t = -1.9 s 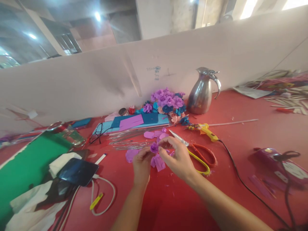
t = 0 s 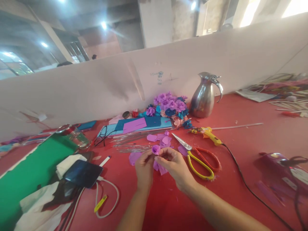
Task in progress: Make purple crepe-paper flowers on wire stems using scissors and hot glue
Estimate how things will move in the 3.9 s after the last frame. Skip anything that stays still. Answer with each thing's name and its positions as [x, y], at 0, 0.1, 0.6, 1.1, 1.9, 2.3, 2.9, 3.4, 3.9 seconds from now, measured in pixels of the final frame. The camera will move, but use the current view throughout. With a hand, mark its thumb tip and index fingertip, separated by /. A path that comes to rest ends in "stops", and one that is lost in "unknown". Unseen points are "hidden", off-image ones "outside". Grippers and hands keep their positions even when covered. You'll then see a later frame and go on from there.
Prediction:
purple crepe-paper flower on wire stem: [156, 150] [155, 150] [157, 149] [156, 146] [158, 146] [155, 147] [149, 141] [154, 142] [154, 145]
right hand: [156, 158]/[158, 156] [158, 159]/[159, 157] [158, 155]/[162, 154] [160, 154]/[162, 150] [158, 154]/[160, 154] [160, 155]/[157, 155] [204, 130]/[202, 128] [210, 139]/[210, 138] [208, 131]/[206, 133]

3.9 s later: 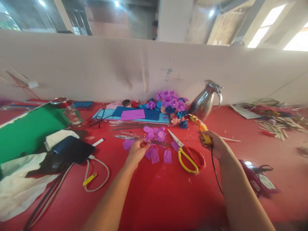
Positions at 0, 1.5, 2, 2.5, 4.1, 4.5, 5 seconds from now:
purple crepe-paper flower on wire stem: [150, 137] [157, 149] stops
yellow hot glue gun: [203, 129] [174, 161] [174, 161] [176, 159] hidden [176, 159] [172, 162]
left hand: [151, 145]/[150, 144] [153, 160]/[147, 158] stops
right hand: [202, 133]/[199, 134] [177, 169]/[176, 164] [177, 168]/[176, 164] [177, 165]/[178, 162] unknown

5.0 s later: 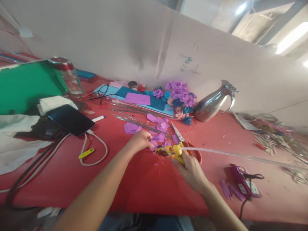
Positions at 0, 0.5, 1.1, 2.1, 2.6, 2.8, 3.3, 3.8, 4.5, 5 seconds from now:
purple crepe-paper flower on wire stem: [160, 138] [160, 138] [156, 136] [153, 115] [158, 118] [159, 118] [160, 118] [160, 122] [161, 122] [163, 124]
yellow hot glue gun: [175, 151] [176, 150] [196, 133] [198, 135] stops
purple crepe-paper petal: [154, 146] [153, 145] [155, 145] [168, 123] [169, 123] [170, 122] [172, 122] [174, 121] [160, 116] hidden
left hand: [152, 147]/[147, 142] [153, 147]/[147, 143] [154, 143]/[154, 137] [153, 123]/[152, 127] [159, 128]/[155, 132] [160, 128]/[156, 133] [162, 128]/[157, 132] [158, 128]/[155, 135] [157, 129]/[155, 135] [161, 129]/[159, 135]
right hand: [175, 158]/[176, 158] [177, 158]/[177, 159] [197, 132]/[198, 139] [172, 122]/[167, 126] [174, 122]/[167, 125] [173, 122]/[167, 125] [174, 121]/[168, 127] [175, 121]/[168, 126] [172, 128]/[168, 125] [165, 129]/[162, 127]

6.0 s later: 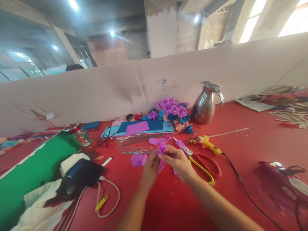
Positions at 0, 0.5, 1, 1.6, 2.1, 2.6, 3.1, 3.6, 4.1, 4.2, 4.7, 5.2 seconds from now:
purple crepe-paper flower on wire stem: [162, 148] [164, 149] [166, 149] [164, 148] [163, 149] [163, 149] [163, 149] [162, 149] [160, 149] [160, 151] [159, 156] [155, 148]
left hand: [162, 156]/[165, 150] [161, 155]/[165, 152] [160, 155]/[161, 152] [158, 156]/[159, 154] [156, 155]/[157, 154] [152, 155]/[154, 153] [156, 155]/[157, 154] [158, 154]/[157, 154] [158, 155]/[158, 155] [159, 155]/[161, 155] [158, 158]/[159, 162] [156, 153]/[158, 155]
right hand: [160, 156]/[159, 157] [160, 154]/[159, 157] [161, 155]/[158, 153] [161, 154]/[160, 151] [159, 156]/[159, 153] [159, 156]/[160, 153] [159, 156]/[159, 152] [160, 156]/[159, 153] [160, 158]/[158, 154] [160, 158]/[158, 154] [157, 163]/[155, 158] [159, 159]/[159, 156]

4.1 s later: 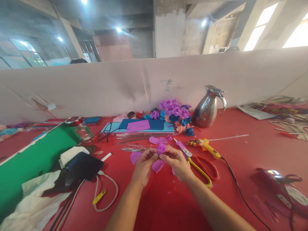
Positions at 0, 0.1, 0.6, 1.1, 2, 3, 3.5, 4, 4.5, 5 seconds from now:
purple crepe-paper flower on wire stem: [161, 148] [161, 150] [160, 154] [156, 146] [161, 152] [159, 147] [161, 148] [161, 150] [156, 147] [159, 151]
left hand: [159, 154]/[158, 153] [160, 154]/[162, 154] [159, 156]/[160, 160] [157, 152]/[159, 154] [156, 152]/[158, 152] [159, 153]/[159, 159] [159, 154]/[160, 159] [158, 154]/[160, 158] [157, 153]/[159, 153] [159, 153]/[162, 153]
right hand: [161, 156]/[159, 153] [161, 156]/[159, 153] [158, 161]/[156, 156] [160, 158]/[160, 154] [171, 146]/[167, 149] [166, 152]/[164, 150] [167, 153]/[166, 153] [168, 152]/[164, 156] [168, 153]/[167, 151] [167, 152]/[165, 153]

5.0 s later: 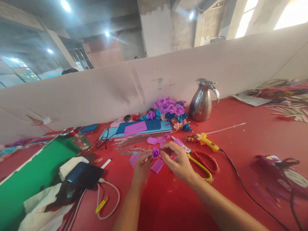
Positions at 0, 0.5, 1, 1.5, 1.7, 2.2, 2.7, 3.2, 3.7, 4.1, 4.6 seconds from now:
purple crepe-paper flower on wire stem: [155, 153] [149, 153] [143, 151] [149, 152] [149, 149] [148, 146] [155, 148] [154, 152] [153, 150] [155, 150] [156, 151]
left hand: [156, 155]/[159, 153] [150, 154]/[153, 154] [147, 155]/[149, 155] [151, 155]/[153, 154] [151, 154]/[153, 151] [150, 154]/[152, 153] [155, 158]/[154, 152] [156, 158]/[157, 157] [153, 155]/[154, 152] stops
right hand: [162, 152]/[161, 154] [181, 157]/[178, 157] [204, 168]/[198, 161] [197, 168]/[195, 154] [201, 168]/[195, 154] [154, 154]/[150, 151] [156, 158]/[155, 158] [155, 159]/[156, 162] [156, 156]/[158, 154] [156, 157]/[157, 157] [158, 157]/[158, 159]

